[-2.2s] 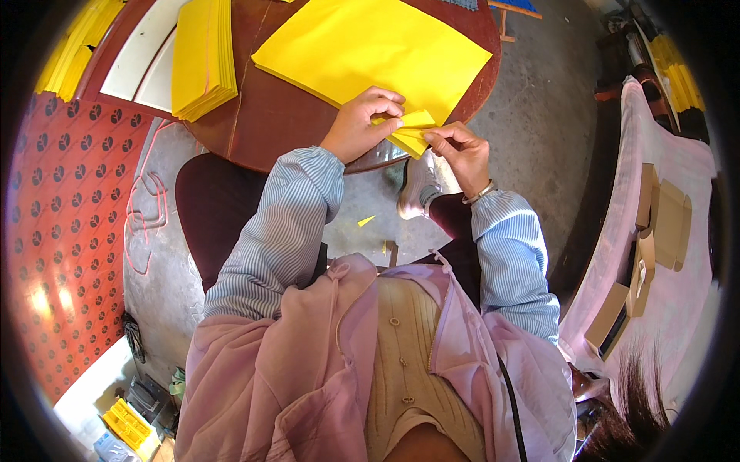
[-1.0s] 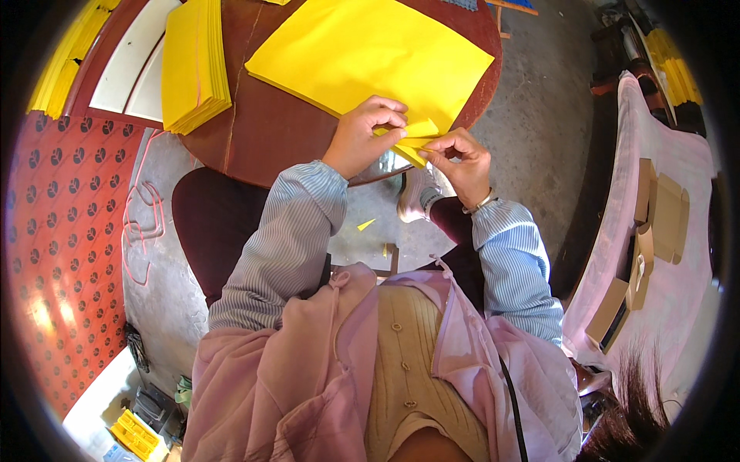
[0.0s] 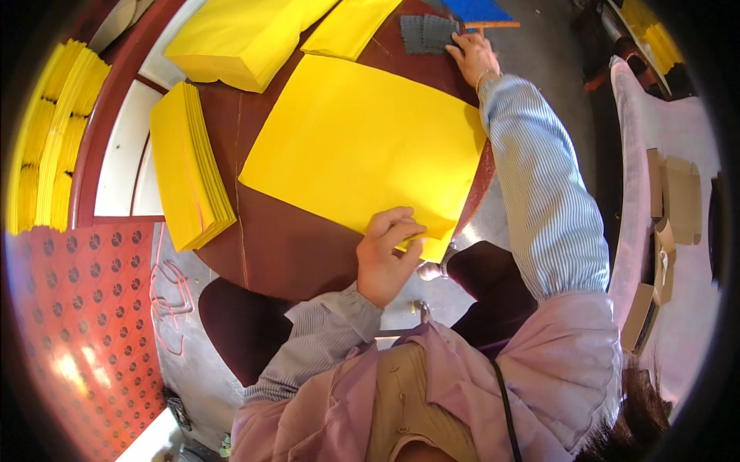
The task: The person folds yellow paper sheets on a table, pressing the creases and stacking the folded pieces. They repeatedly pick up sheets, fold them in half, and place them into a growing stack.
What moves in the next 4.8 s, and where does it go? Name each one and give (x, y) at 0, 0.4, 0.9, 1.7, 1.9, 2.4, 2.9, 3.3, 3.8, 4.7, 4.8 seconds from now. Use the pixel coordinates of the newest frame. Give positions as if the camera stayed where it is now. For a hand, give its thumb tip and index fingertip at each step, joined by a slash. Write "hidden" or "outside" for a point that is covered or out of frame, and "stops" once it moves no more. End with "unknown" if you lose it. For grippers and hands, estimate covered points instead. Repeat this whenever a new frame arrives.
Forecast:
left hand: (415, 239)/(419, 229) (417, 238)/(416, 229) (418, 223)/(408, 214) (410, 221)/(400, 211) (411, 221)/(403, 211) (403, 220)/(398, 210) (404, 234)/(402, 217) (403, 219)/(396, 209) (399, 221)/(397, 210) (398, 228)/(402, 214) (399, 230)/(403, 215)
right hand: (446, 43)/(449, 36) (451, 42)/(462, 31) (453, 242)/(451, 230) (440, 248)/(439, 240) (439, 244)/(439, 237) (433, 245)/(429, 238) (431, 235)/(433, 227) (434, 246)/(432, 236) (429, 235)/(430, 227) stops

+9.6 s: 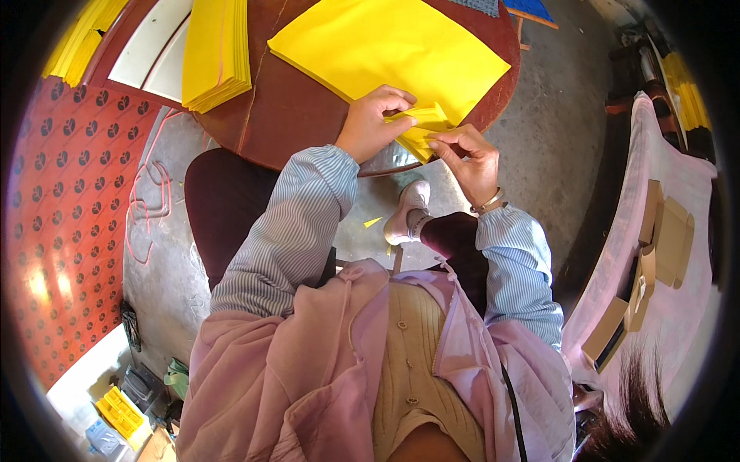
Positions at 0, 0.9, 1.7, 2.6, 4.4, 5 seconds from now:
left hand: (411, 122)/(408, 112) (410, 122)/(408, 113) (413, 126)/(412, 116) (412, 124)/(410, 116) (403, 134)/(416, 122) (409, 140)/(416, 126)

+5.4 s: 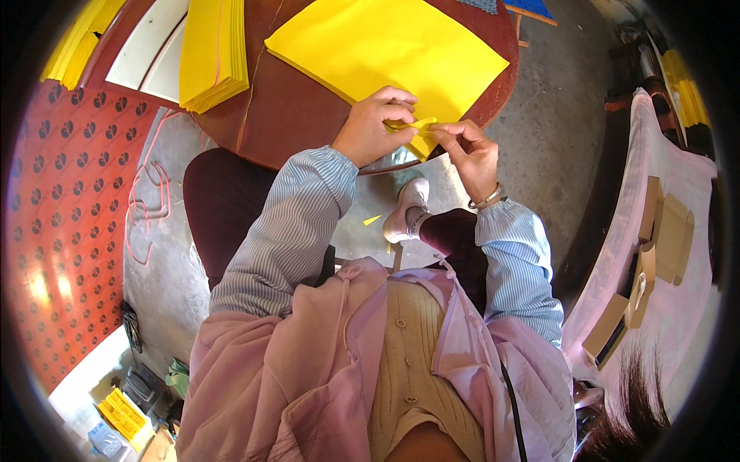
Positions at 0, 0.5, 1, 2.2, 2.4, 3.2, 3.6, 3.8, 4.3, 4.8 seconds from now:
bunch of yellow paper sheets: (388, 57) (390, 52) (391, 45) (400, 57) stops
left hand: (411, 133)/(411, 123) (415, 125)/(412, 116) (390, 81)/(391, 78) (308, 41)/(319, 29) (309, 59)/(313, 29) (305, 49)/(296, 34) (306, 49)/(297, 31) (305, 48)/(295, 31) (298, 62)/(303, 33) (304, 50)/(297, 34)
right hand: (436, 136)/(437, 127) (429, 143)/(431, 118) (429, 140)/(424, 113) (482, 119)/(479, 117) (483, 120)/(480, 118) (472, 113)/(499, 97) (465, 117)/(506, 89) (468, 115)/(504, 92) (457, 135)/(491, 98) (474, 119)/(502, 103)

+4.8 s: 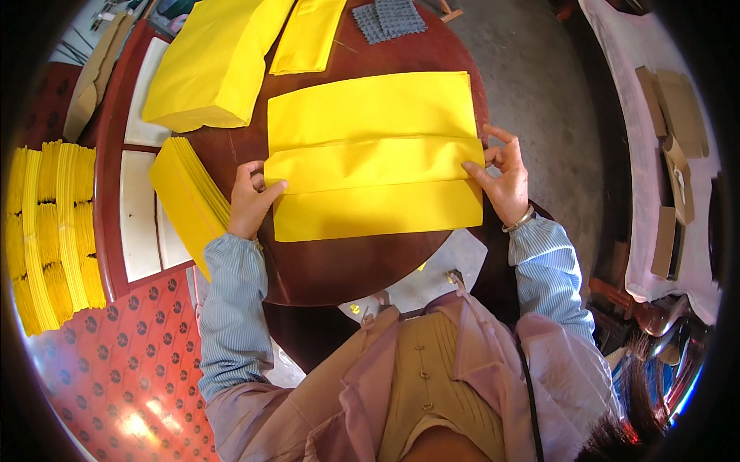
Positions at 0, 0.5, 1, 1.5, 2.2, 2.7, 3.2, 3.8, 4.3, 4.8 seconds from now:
left hand: (282, 181)/(265, 164) (284, 182)/(261, 168) (284, 181)/(259, 165) (308, 168)/(299, 152) (376, 156)/(311, 125) (370, 146)/(304, 116) (431, 323)/(436, 318) (425, 326)/(433, 323) (334, 226)/(325, 199) (375, 194)/(349, 151)
right hand: (467, 164)/(484, 130) (470, 159)/(484, 130) (466, 158)/(478, 132) (463, 153)/(468, 128) (381, 166)/(382, 128) (454, 259)/(448, 247) (421, 294)/(421, 285) (425, 297)/(428, 289) (396, 244)/(385, 214) (436, 187)/(443, 143)

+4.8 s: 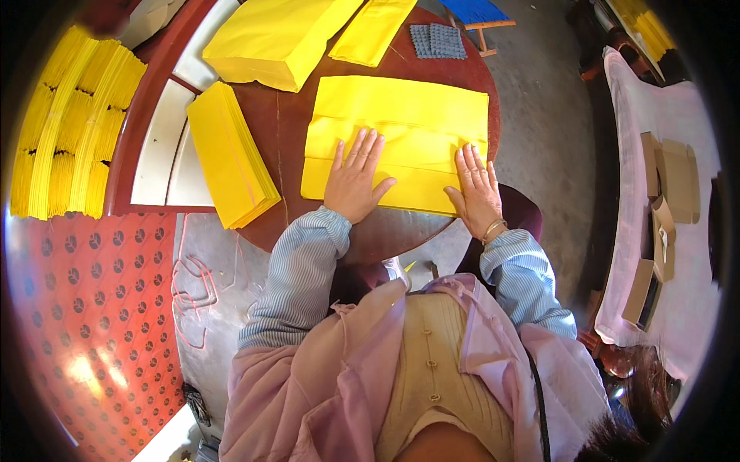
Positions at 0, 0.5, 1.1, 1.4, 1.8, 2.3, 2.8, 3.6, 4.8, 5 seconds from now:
bunch of yellow paper sheets: (399, 122) (400, 123) (401, 121) (365, 166) (378, 141) (375, 153) (403, 162) (399, 163) (397, 142) (394, 143)
left hand: (391, 179)/(380, 137) (347, 157)/(337, 150) (399, 147)/(389, 133) (347, 149)/(357, 134) (367, 110)/(380, 97) (358, 125)/(376, 110) (382, 121)/(394, 96) (366, 182)/(376, 159) (314, 160)/(284, 144) (313, 159)/(282, 145)
right hand: (443, 187)/(457, 152) (439, 187)/(454, 153) (453, 177)/(462, 148) (455, 141)/(461, 112) (453, 135)/(471, 97) (463, 157)/(480, 115) (471, 144)/(486, 117) (471, 186)/(467, 167) (476, 151)/(489, 127) (477, 152)/(490, 126)

